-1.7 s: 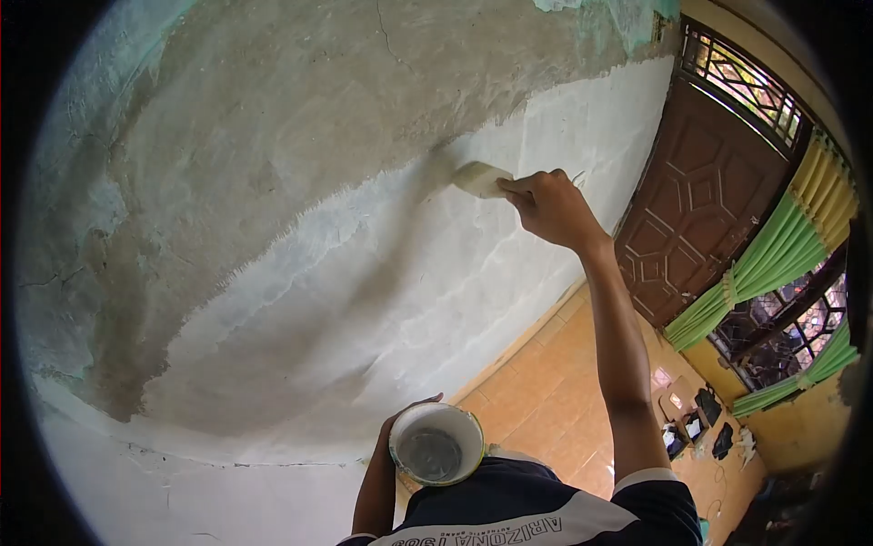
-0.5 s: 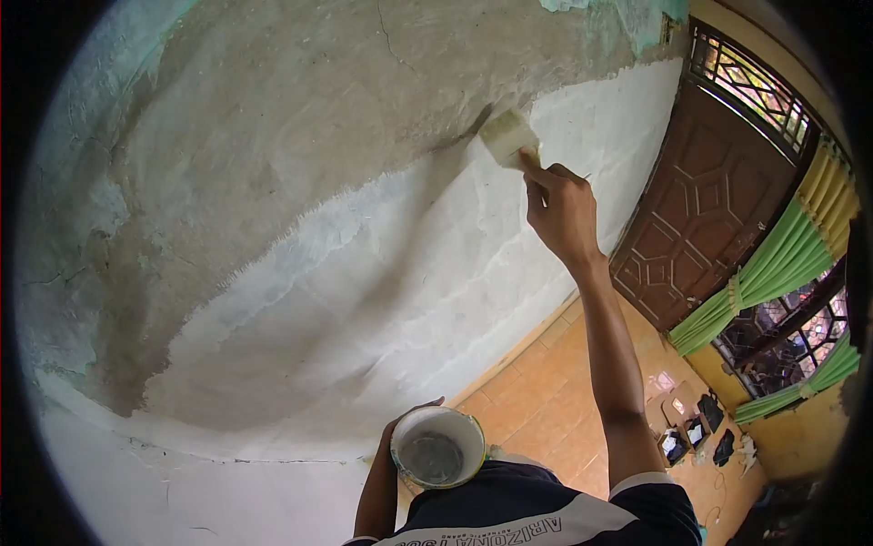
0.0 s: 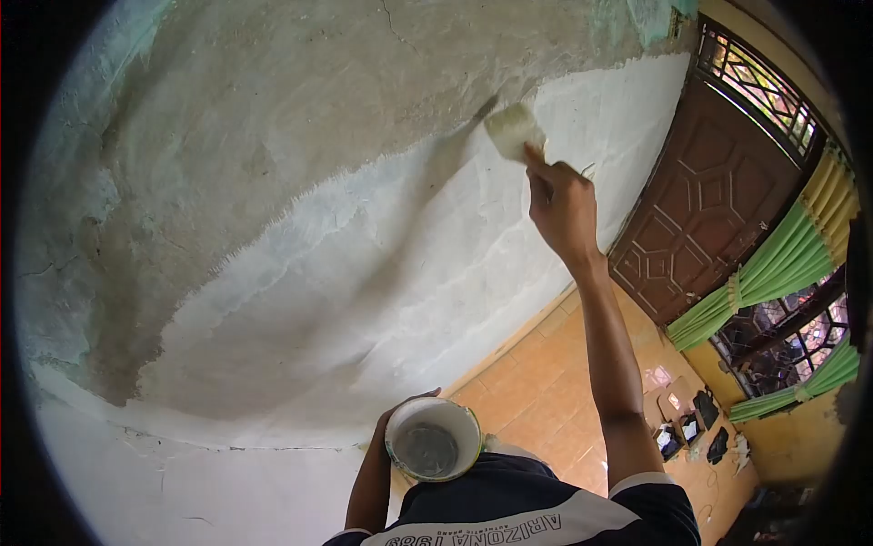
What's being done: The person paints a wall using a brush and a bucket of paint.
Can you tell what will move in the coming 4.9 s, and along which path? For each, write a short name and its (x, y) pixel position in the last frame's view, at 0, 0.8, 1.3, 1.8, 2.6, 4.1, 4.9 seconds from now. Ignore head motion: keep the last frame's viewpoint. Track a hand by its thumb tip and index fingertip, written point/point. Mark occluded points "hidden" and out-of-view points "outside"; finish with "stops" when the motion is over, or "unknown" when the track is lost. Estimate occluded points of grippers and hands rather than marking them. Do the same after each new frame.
wide paint brush: (522, 141) (465, 197) (465, 192) (472, 171) (461, 455) (429, 427) (504, 406)
small white paint bucket: (434, 440) (434, 445) (429, 442) (431, 441) (451, 471) (435, 442) (510, 417)
left hand: (436, 389)/(437, 409) (438, 394)/(439, 407) (434, 393)/(434, 408) (436, 391)/(434, 410) (442, 411)/(456, 427) (413, 475)/(414, 468) (508, 430)/(488, 433)
right hand: (533, 178)/(520, 152) (485, 220)/(475, 197) (488, 214)/(480, 192) (490, 206)/(482, 183) (472, 453)/(469, 443) (431, 420)/(435, 416) (504, 399)/(501, 397)

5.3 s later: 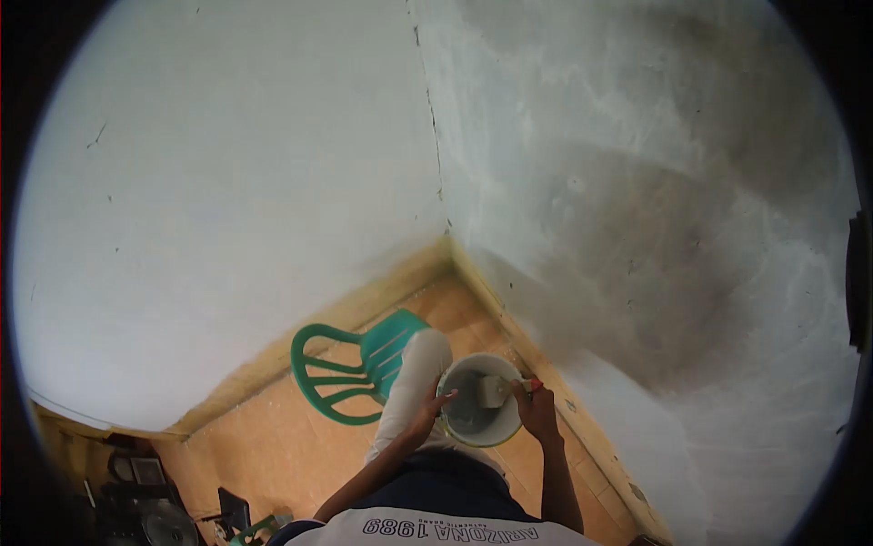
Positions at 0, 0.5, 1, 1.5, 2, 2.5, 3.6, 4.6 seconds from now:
wide paint brush: (502, 390) (524, 390) (480, 400) (485, 473) outside outside hidden hidden
small white paint bucket: (480, 401) (501, 390) (470, 406) (474, 471) (503, 523) (511, 538) (635, 503) (621, 497)
left hand: (455, 396)/(445, 370) (476, 379)/(479, 364) (444, 387)/(464, 374) (476, 445)/(496, 438) (522, 498)/(517, 502) (537, 515)/(546, 518) (672, 486)/(672, 482) (657, 478)/(661, 478)
right hand: (514, 381)/(517, 377) (522, 388)/(534, 373) (466, 415)/(476, 403) (467, 481)/(479, 471) outside outside unknown

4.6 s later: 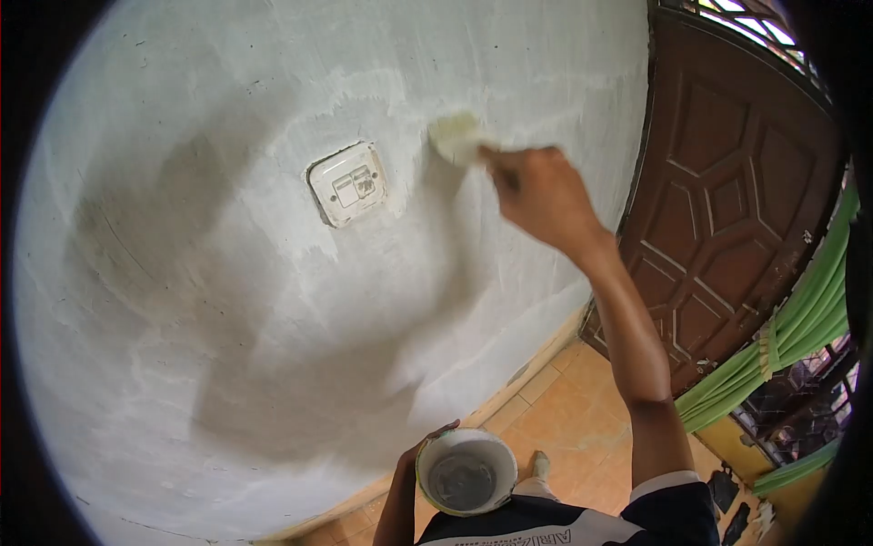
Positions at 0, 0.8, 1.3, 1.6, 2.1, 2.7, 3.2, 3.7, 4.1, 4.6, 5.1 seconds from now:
wide paint brush: (468, 143) (460, 143) (508, 130) (466, 141) (492, 164) (486, 128) (471, 292) (478, 483) (475, 486) (478, 515) (497, 440)
small white paint bucket: (467, 472) (471, 473) hidden hidden hidden hidden (482, 470) (491, 485) (490, 499) (488, 502) (482, 482)
right hand: (507, 167)/(489, 147) (498, 174)/(481, 149) (526, 172)/(517, 141) (482, 175)/(485, 175) (513, 200)/(510, 190) (507, 173)/(505, 165) (503, 308)/(494, 294) (508, 488)/(485, 483) (493, 507)/(487, 502) (495, 512)/(500, 513) (520, 437)/(514, 442)

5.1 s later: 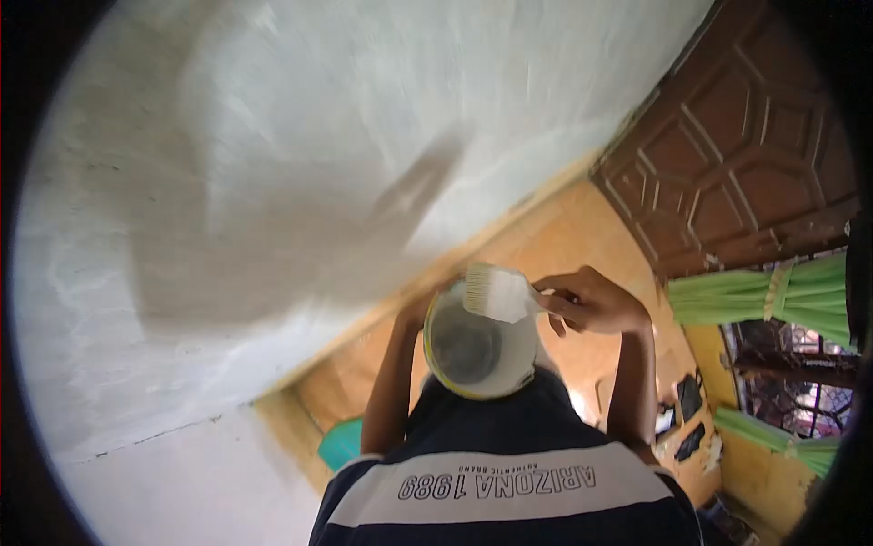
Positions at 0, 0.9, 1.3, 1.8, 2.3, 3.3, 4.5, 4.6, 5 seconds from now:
wide paint brush: (510, 296) outside outside outside outside outside outside outside (538, 190)
small white paint bucket: (480, 339) (463, 317) (469, 320) (470, 324) (473, 331) hidden hidden (487, 320) (483, 307)
left hand: (463, 280)/(473, 270) (441, 279)/(447, 255) (452, 289)/(456, 255) (448, 285)/(457, 260) (448, 261)/(445, 256) unknown
right hand: (541, 299)/(530, 302) outside outside outside outside outside outside outside (580, 214)/(556, 188)

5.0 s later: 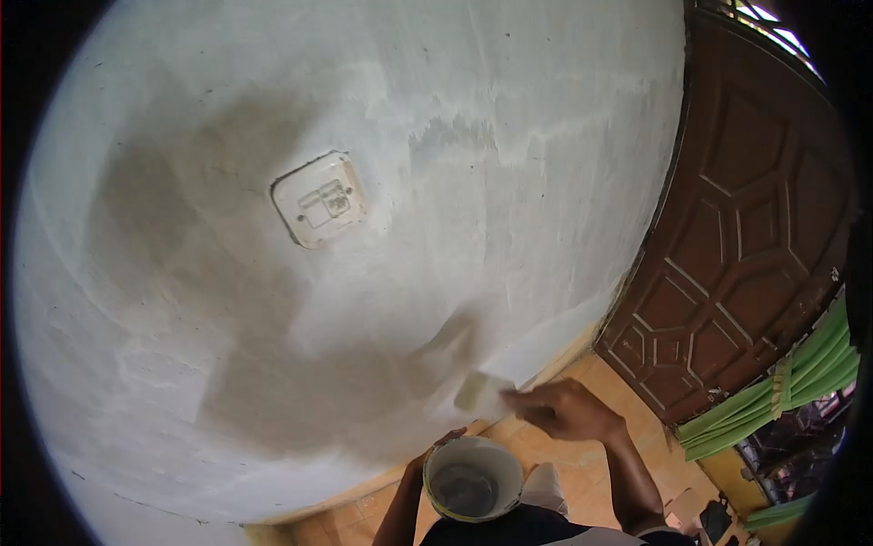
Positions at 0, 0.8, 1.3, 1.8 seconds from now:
wide paint brush: (494, 397) (671, 355) (661, 214) (640, 188)
small white paint bucket: (472, 479) (599, 431) (610, 386) (602, 375)
left hand: (449, 454)/(458, 444) (591, 389)/(584, 380) (600, 349)/(589, 345) (598, 342)/(599, 333)
right hand: (527, 412)/(507, 394) (689, 367)/(678, 354) (672, 234)/(672, 221) (651, 206)/(651, 190)

